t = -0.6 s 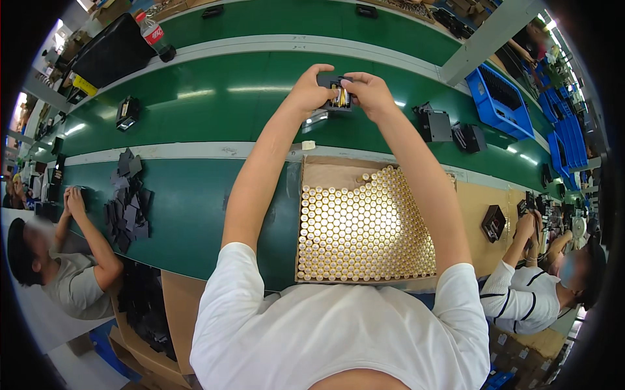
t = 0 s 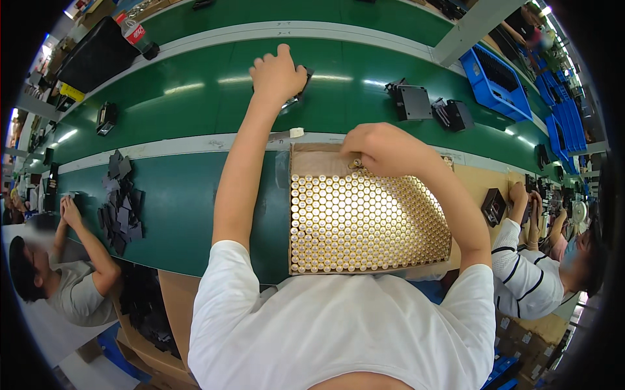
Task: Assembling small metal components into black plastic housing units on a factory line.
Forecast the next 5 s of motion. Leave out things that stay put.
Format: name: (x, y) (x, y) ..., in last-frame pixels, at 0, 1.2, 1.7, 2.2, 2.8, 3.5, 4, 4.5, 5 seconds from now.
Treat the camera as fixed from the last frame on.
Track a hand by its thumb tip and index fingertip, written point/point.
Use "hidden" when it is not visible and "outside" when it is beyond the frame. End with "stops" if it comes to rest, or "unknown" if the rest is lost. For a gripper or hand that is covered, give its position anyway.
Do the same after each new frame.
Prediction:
black plastic housing unit: (295, 86) (137, 110) stops
black plastic housing unit: (413, 101) (413, 101) (412, 99) (402, 99) (377, 96) (353, 58) (303, 85) (268, 81) (251, 75)
bunch of gold batteries: hidden (358, 176) (356, 173) (354, 169) (361, 148) (370, 121) (329, 96) (291, 84) (263, 80)
left hand: (295, 70)/(284, 53) (331, 92)/(330, 74) (338, 82)/(341, 71) (342, 84)/(335, 70) (328, 88)/(315, 74) (294, 85)/(294, 67) (261, 79)/(260, 61) (245, 69)/(250, 63) (238, 72)/(239, 68)
right hand: (365, 148)/(350, 146) (369, 178)/(362, 174) (363, 177)/(357, 171) (360, 170)/(360, 169) (368, 148)/(363, 148) (377, 114)/(365, 114) (332, 88)/(323, 90) (293, 74)/(286, 79) (251, 71)/(255, 76)

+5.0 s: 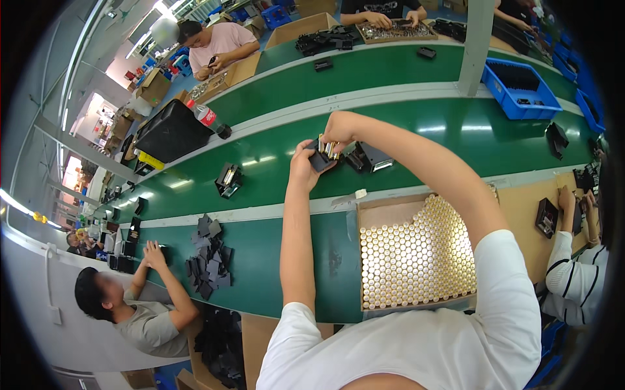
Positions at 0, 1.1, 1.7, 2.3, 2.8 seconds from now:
black plastic housing unit: (320, 156) (309, 149) (304, 150) (294, 157) (279, 161)
bunch of gold batteries: (331, 149) (313, 144) (301, 132) (296, 152) (279, 158)
black plastic housing unit: (371, 156) (371, 156) (371, 156) (371, 156) (333, 158)
left hand: (310, 145)/(310, 141) (307, 142)/(301, 137) (310, 143)/(294, 139) (294, 149)/(284, 141) (269, 158)/(258, 149)
right hand: (320, 143)/(324, 147) (317, 139)/(313, 134) (299, 127)/(300, 125) (293, 143)/(301, 140) (297, 151)/(305, 148)

